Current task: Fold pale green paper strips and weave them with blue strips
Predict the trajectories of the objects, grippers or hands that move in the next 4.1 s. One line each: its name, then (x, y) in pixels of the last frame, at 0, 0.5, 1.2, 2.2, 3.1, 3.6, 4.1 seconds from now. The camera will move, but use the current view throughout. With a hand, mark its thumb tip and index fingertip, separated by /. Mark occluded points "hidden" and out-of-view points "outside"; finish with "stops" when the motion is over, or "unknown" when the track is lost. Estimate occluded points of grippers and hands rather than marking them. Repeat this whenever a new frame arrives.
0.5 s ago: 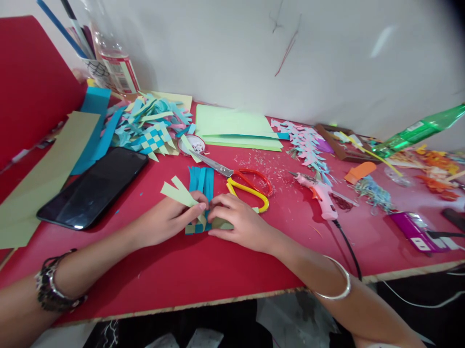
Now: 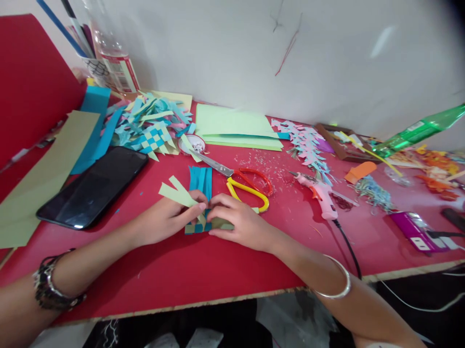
blue and pale green paper strip weave: (199, 207) (205, 210) (203, 211) (201, 210) (202, 211) (202, 210) (196, 232)
left hand: (205, 206)/(207, 214) (203, 224)/(210, 213) (208, 227)/(209, 216) (191, 232)/(205, 210) (199, 226)/(201, 215) (202, 225)/(201, 216) (191, 250)/(198, 232)
right hand: (210, 233)/(207, 225) (253, 186)/(252, 180) (214, 231)/(213, 225) (212, 228)/(209, 220) (208, 231)/(209, 220) (214, 224)/(209, 220) (207, 257)/(202, 245)

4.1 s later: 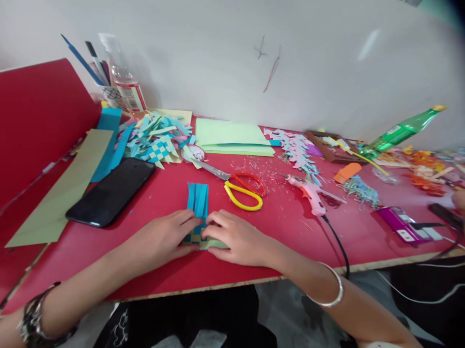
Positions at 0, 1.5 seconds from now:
left hand: (195, 244)/(201, 229) (196, 247)/(204, 221)
right hand: (209, 248)/(204, 239) (203, 193)/(193, 188)

